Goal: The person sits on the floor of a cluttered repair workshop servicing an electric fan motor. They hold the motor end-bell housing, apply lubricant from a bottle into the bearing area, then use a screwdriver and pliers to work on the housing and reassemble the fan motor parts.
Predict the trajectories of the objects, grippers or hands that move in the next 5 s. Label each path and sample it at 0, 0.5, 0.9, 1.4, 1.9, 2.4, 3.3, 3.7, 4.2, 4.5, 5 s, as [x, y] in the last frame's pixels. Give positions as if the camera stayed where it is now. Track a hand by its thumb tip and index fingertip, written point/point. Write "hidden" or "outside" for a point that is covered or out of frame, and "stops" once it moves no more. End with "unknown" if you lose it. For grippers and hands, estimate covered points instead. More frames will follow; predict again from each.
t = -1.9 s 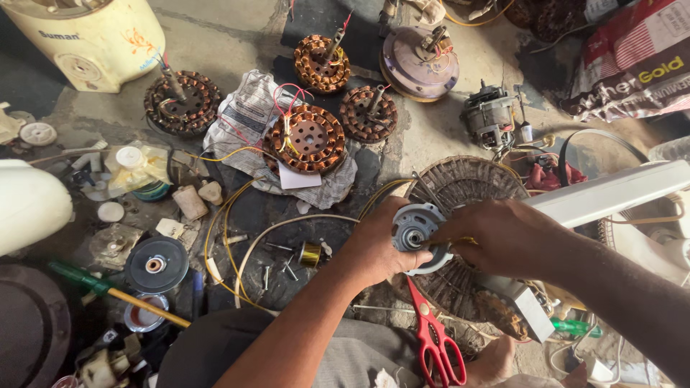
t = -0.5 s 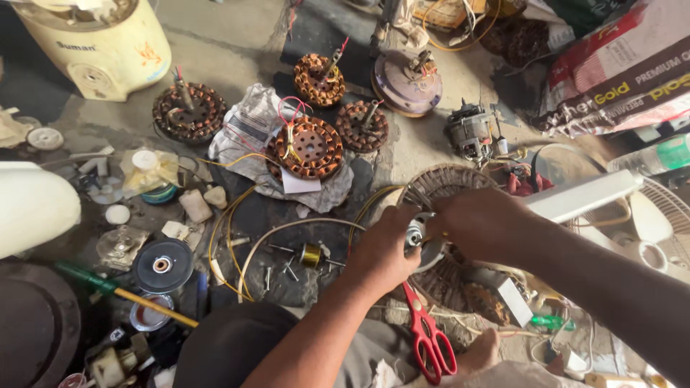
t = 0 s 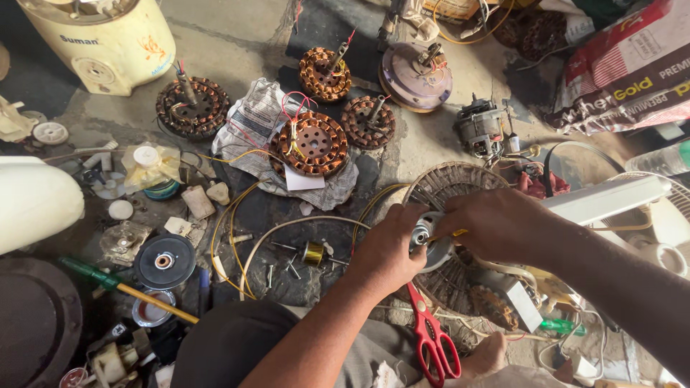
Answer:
small yellow-handled screwdriver: [453, 234] [453, 238] [450, 240] [443, 240] [436, 240] [434, 241] [433, 246] [433, 246] [439, 252] [434, 248] [432, 246]
right hand: [453, 249]/[434, 240] [452, 250]/[432, 239] [454, 249]/[441, 241] [451, 242]/[432, 242] [447, 252]/[434, 235] [444, 253]/[437, 237] [440, 260]/[436, 242] [436, 255]/[429, 240] [440, 265]/[437, 242] [438, 264]/[434, 244] [437, 259]/[429, 242]

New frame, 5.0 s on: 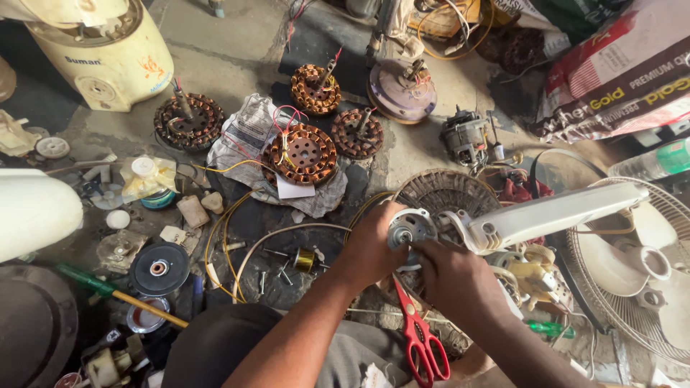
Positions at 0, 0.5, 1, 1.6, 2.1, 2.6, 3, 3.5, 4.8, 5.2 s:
grey metal motor end-bell housing: [410, 235] [413, 235] [414, 235] [411, 233] [412, 234] [411, 235] [413, 237] [395, 237] [369, 210] [379, 217]
left hand: [409, 248]/[407, 213] [410, 245]/[407, 211] [414, 244]/[409, 209] [407, 244]/[408, 212] [409, 245]/[412, 213] [410, 247]/[408, 213] [420, 244]/[410, 212] [382, 217]/[382, 210] [357, 183]/[356, 175] [362, 192]/[363, 187]
right hand: [421, 261]/[414, 245] [423, 263]/[417, 245] [422, 259]/[416, 247] [425, 262]/[416, 246] [430, 260]/[418, 240] [430, 249]/[417, 247] [461, 298]/[458, 276] outside unknown

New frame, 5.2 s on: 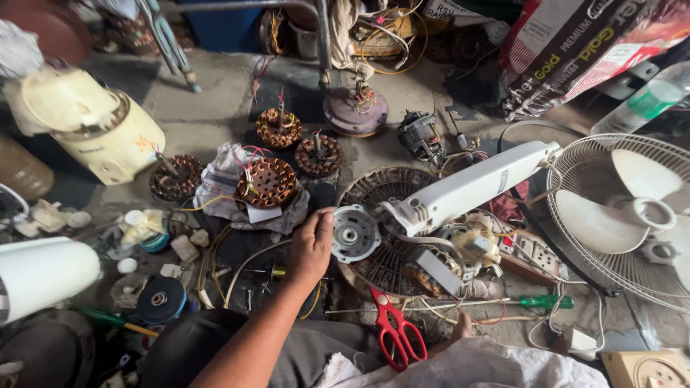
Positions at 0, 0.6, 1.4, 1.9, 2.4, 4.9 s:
grey metal motor end-bell housing: [351, 234] [381, 238] [383, 238] [383, 237] [382, 237] [365, 222]
left hand: [328, 213]/[334, 210] [354, 215]/[368, 213] [357, 218]/[369, 219] [356, 217]/[369, 216] [354, 217]/[367, 215] [362, 205]/[359, 197]

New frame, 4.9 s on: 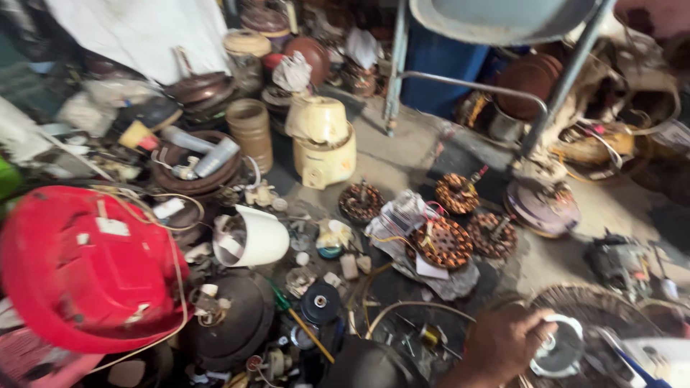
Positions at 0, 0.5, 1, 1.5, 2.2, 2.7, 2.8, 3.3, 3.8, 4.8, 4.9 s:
left hand: [562, 326]/[553, 314] [551, 285]/[536, 293] [547, 312]/[540, 309] [541, 330]/[542, 319] [542, 329]/[544, 319] stops

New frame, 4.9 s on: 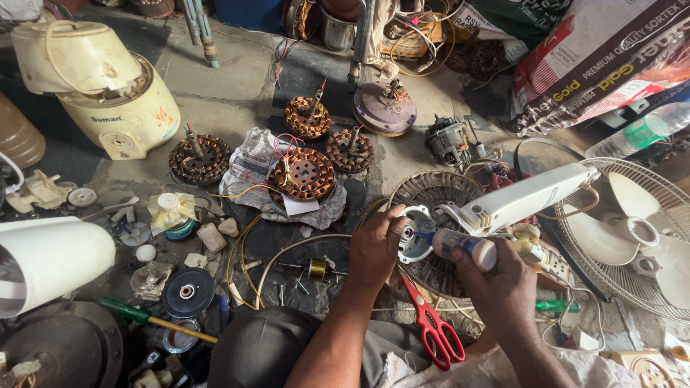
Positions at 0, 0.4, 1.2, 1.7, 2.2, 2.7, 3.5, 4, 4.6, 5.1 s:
left hand: [404, 217]/[402, 205] [402, 216]/[401, 206] [390, 211]/[394, 210] [391, 212]/[395, 209] [391, 211]/[395, 209] [392, 211]/[396, 209] [394, 211]/[398, 208] stops
right hand: [455, 255]/[475, 255] [450, 253]/[469, 253] [448, 249]/[467, 249] [449, 254]/[469, 256] [455, 251]/[473, 250] [452, 249]/[470, 248] [458, 254]/[476, 253] [451, 251]/[469, 247] [457, 248]/[474, 245] [453, 245]/[472, 242]

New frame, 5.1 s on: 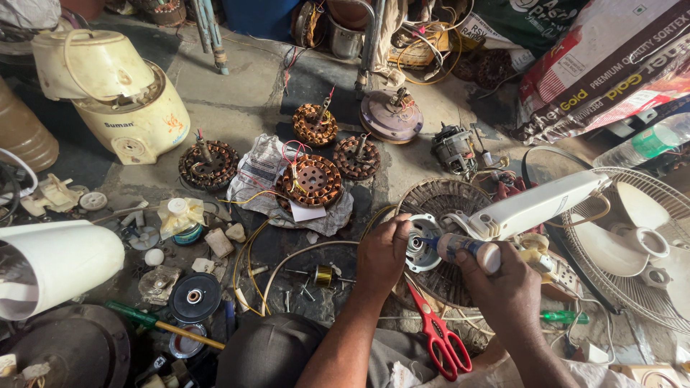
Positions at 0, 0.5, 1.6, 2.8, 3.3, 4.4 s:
lubricant bottle with blue nozzle: [466, 251] [477, 265] [596, 332] [669, 275] [594, 295] [581, 294]
left hand: [407, 221]/[408, 216] [405, 223]/[407, 218] [399, 302]/[388, 285] outside/[426, 386] [414, 357]/[410, 330] [390, 339]/[374, 329]
right hand: [460, 257]/[480, 253] [484, 271]/[484, 270] [604, 343]/[593, 316] outside/[666, 256] [619, 293]/[600, 279] [589, 299]/[582, 288]

